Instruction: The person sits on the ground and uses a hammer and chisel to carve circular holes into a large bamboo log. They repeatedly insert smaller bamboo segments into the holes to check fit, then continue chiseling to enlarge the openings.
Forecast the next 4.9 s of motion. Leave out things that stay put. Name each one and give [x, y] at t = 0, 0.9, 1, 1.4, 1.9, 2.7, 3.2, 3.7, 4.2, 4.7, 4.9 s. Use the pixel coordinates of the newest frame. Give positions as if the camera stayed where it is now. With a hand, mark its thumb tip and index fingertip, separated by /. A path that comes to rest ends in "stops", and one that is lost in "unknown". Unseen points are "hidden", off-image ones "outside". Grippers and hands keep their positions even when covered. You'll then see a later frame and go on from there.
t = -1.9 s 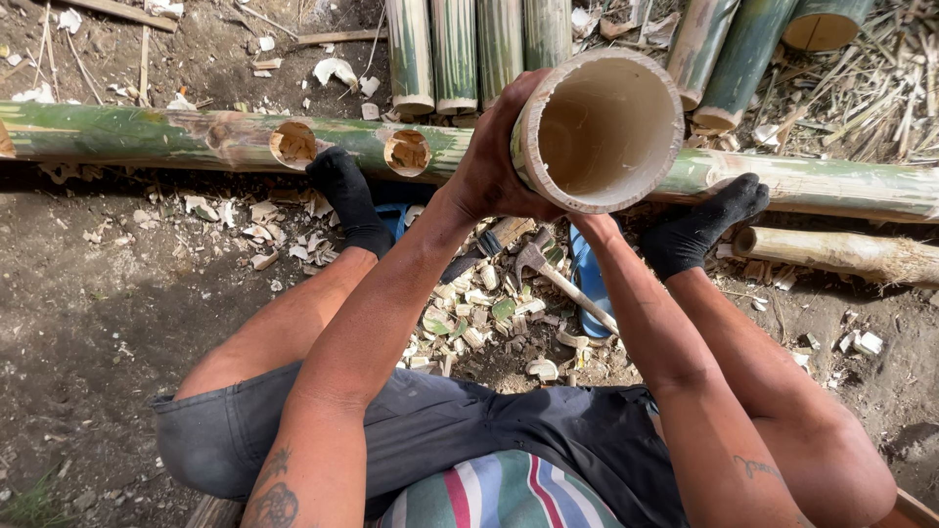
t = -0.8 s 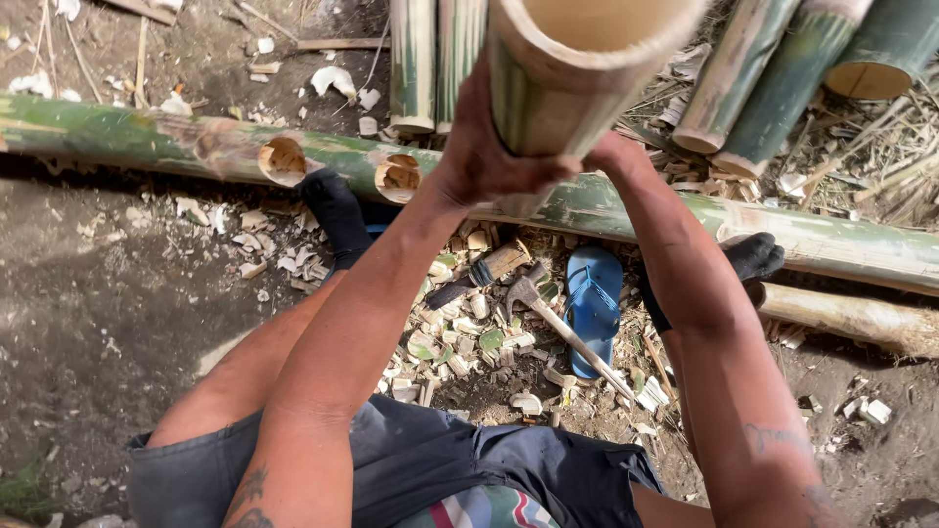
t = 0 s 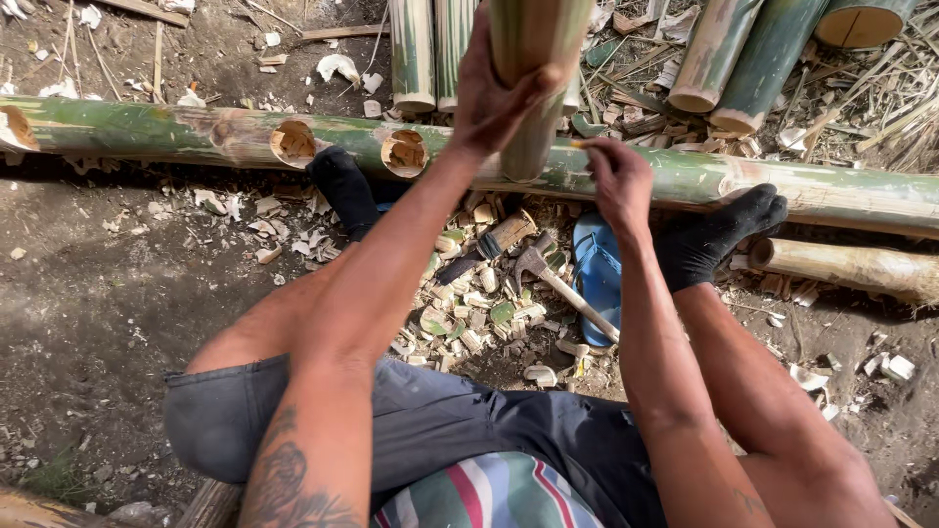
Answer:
short green bamboo segment: [536, 73] [595, 72] stops
claw hammer: [565, 290] [565, 290] [565, 290] [595, 322] [579, 303] [497, 176] [332, 210] [338, 204] [309, 195] [339, 179] outside
wooden-handled chisel: [489, 245] [489, 245] [489, 245] [445, 173] [434, 159] [442, 157] [422, 179] [436, 171] [444, 152] [456, 147] [465, 141]
small yellow pencil: [582, 144] [650, 99] [601, 148] hidden hidden hidden hidden [478, 273] stops
left hand: [558, 87]/[528, 4] [489, 273]/[496, 235] [501, 272]/[496, 230] [466, 176]/[449, 147] [469, 138]/[452, 117] [490, 144]/[485, 128] [463, 155]/[462, 132] [481, 155]/[484, 143] [498, 157]/[491, 141] [501, 150]/[498, 136] [501, 162]/[476, 138]
right hand: [584, 157]/[582, 151] [616, 130]/[638, 109] [591, 177]/[598, 160] [533, 273]/[541, 258] [566, 289]/[574, 279] [537, 165]/[549, 129] [399, 175]/[446, 176] [408, 175]/[437, 175] [396, 184]/[425, 170] [423, 174]/[446, 165] [290, 152]/[310, 135]

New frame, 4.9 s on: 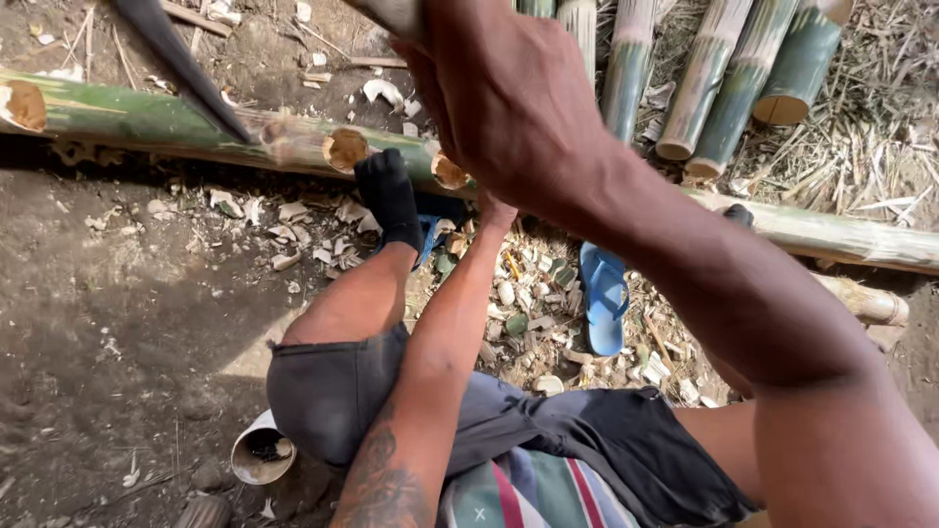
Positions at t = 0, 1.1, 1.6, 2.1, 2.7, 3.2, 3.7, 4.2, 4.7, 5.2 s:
claw hammer: [374, 12] [614, 256] [820, 292] [821, 300] [839, 274] [845, 261] [630, 266] [636, 269] [625, 268] [613, 261]
wooden-handled chisel: [516, 141] [578, 105] [612, 142] [610, 175] [610, 174] [602, 174] [584, 191] [601, 207] [527, 117] [496, 136]
left hand: [526, 171]/[505, 149] [599, 118]/[582, 77] [624, 171]/[625, 134] [608, 200]/[622, 172] [606, 199]/[619, 170] [598, 201]/[608, 173] [588, 216]/[606, 178] [614, 212]/[617, 187] [548, 110]/[533, 89] [515, 121]/[502, 109]
right hand: [466, 93]/[478, 84] [594, 252]/[599, 263] [844, 245]/[825, 250] [757, 242]/[753, 241] [724, 252]/[729, 246] [713, 245]/[718, 235] [615, 274]/[616, 271] [617, 269]/[622, 266] [604, 272]/[607, 268] [594, 266]/[598, 265]

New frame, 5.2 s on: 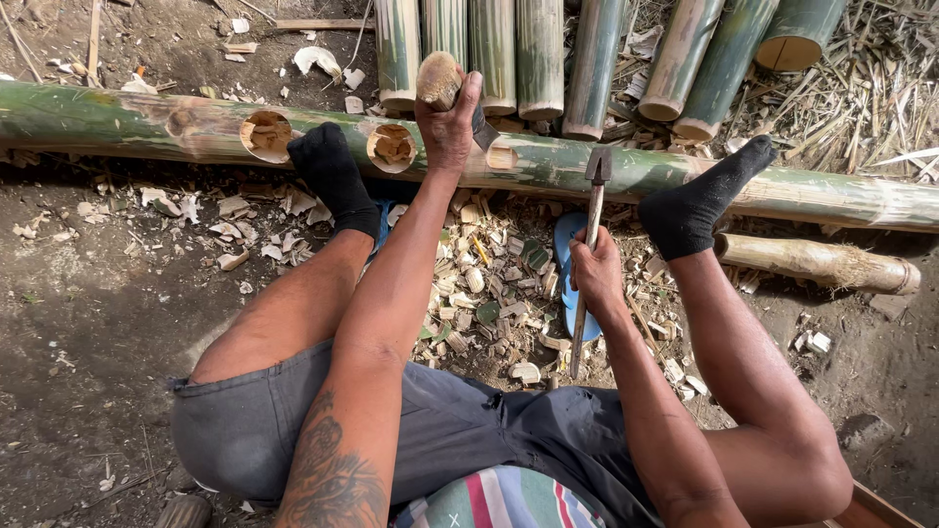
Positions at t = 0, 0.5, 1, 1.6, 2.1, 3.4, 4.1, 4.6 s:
claw hammer: [591, 239] [606, 194] [477, 109] [437, 108] [439, 104] [601, 242] [631, 249] [726, 209]
wooden-handled chisel: [455, 103] [473, 112] [450, 122] [457, 130] [465, 126] [572, 107] [547, 81] [569, 101]
left hand: [475, 84]/[461, 71] [507, 99]/[501, 86] [481, 115]/[472, 97] [487, 114]/[483, 106] [492, 117]/[482, 96] [605, 99]/[584, 61] [578, 95]/[562, 46] [596, 126]/[590, 87]
right hand: [573, 243]/[578, 241] [590, 199]/[592, 206] [506, 121]/[513, 129] [479, 123]/[483, 122] [470, 114]/[481, 117] [583, 246]/[586, 242] [611, 254]/[614, 252] [693, 214]/[703, 197]

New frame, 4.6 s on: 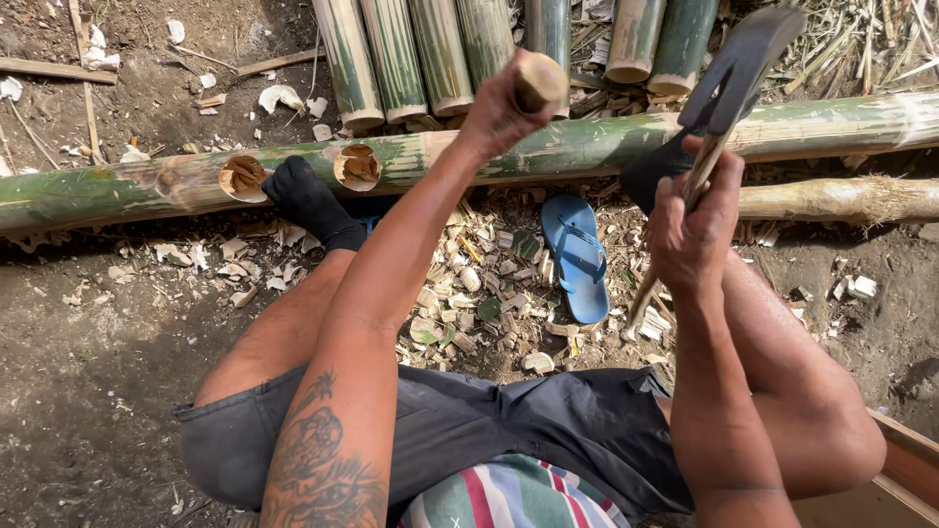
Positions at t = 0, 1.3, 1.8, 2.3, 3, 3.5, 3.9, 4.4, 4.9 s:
claw hammer: [701, 173] [664, 169] [662, 168] [588, 209] [614, 233] [666, 217] [608, 206] [614, 204] [601, 215]
wooden-handled chisel: [528, 91] [552, 121] [562, 112] [444, 114] [534, 103] [542, 99] [558, 147] [571, 140] [562, 144]
left hand: [560, 110]/[547, 72] [554, 157]/[574, 109] [553, 155]/[563, 118] [500, 108]/[479, 81] [552, 128]/[538, 54] [561, 138]/[561, 62] [569, 174]/[595, 121] [578, 158]/[588, 142] [565, 183]/[581, 140]
right hand: [668, 184]/[674, 165] [659, 193]/[666, 184] [647, 199]/[653, 189] [580, 223]/[583, 216] [600, 246]/[602, 243] [645, 241]/[647, 236] [635, 210]/[635, 204] [622, 220]/[626, 207] [622, 227]/[628, 215]

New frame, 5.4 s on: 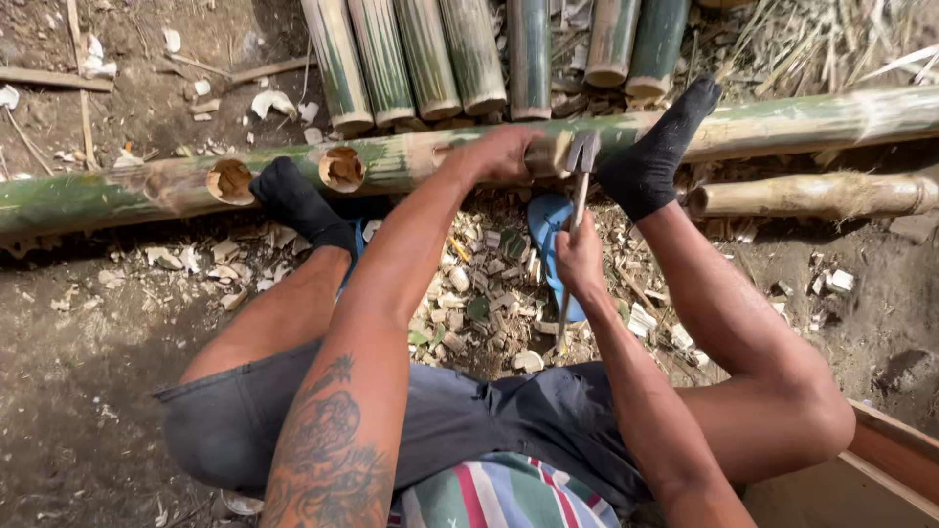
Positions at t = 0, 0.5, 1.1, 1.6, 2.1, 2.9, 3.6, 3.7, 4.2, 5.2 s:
claw hammer: [577, 217] [618, 208] [567, 209] [562, 209] [553, 167] [391, 116] [497, 178] [505, 163] [555, 174] [500, 61]
wooden-handled chisel: [531, 155] [504, 37] [384, 134] [390, 139] [403, 139] [409, 149] [477, 188] [477, 188] [382, 108] [455, 74]
left hand: [518, 179]/[544, 139] [518, 2]/[496, 10] [399, 131]/[388, 126] [410, 137]/[391, 126] [430, 133]/[395, 113] [430, 145]/[398, 122] [448, 220]/[438, 202] [457, 233]/[443, 213] [358, 87]/[366, 91] [470, 74]/[463, 26]
right hand: [568, 230]/[571, 222] [599, 224]/[601, 221] [554, 227]/[555, 222] [552, 227]/[552, 223] [546, 185]/[544, 173] [395, 129]/[405, 126] [515, 180]/[513, 157] [530, 179]/[535, 166] [546, 194]/[552, 188] [541, 75]/[535, 74]

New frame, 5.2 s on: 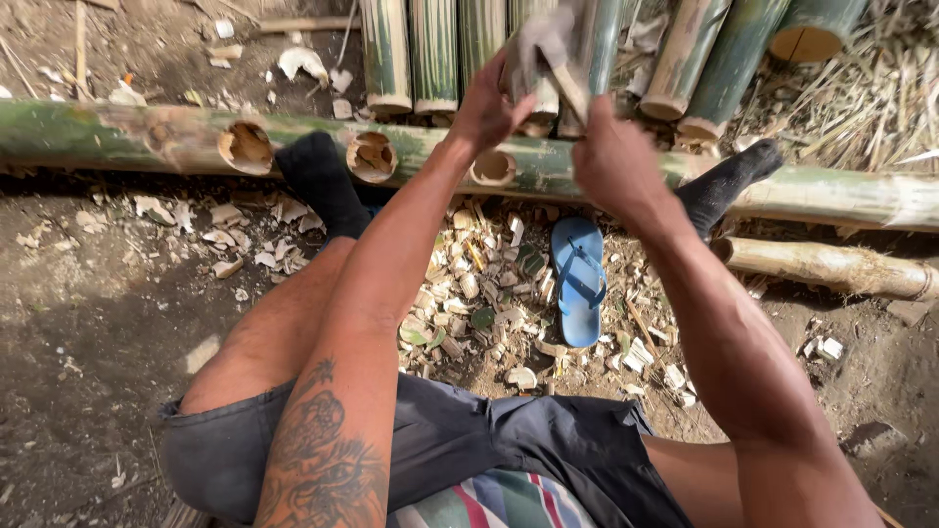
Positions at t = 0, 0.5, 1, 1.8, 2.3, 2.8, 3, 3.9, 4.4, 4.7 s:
claw hammer: [572, 95] [553, 113] [610, 181] [613, 104] [612, 101] [576, 185] [613, 182] [530, 149] [518, 187] [589, 194]
wooden-handled chisel: [511, 88] [505, 107] [535, 85] [491, 102] [494, 122] [527, 156] [506, 120] [483, 142] [475, 178] [494, 109]
left hand: [529, 95]/[533, 43] [524, 130]/[524, 104] [564, 118]/[547, 63] [515, 118]/[504, 77] [515, 128]/[508, 85] [554, 173]/[543, 133] [537, 141]/[523, 95] [504, 151]/[495, 110] [498, 147]/[503, 126] [512, 120]/[491, 85]
right hand: [612, 120]/[605, 117] [588, 153]/[598, 131] [597, 200]/[600, 194] [623, 149]/[623, 146] [613, 151]/[615, 144] [577, 213]/[584, 204] [601, 201]/[614, 194] [558, 167]/[563, 151] [543, 222]/[544, 203] [586, 219]/[588, 214]

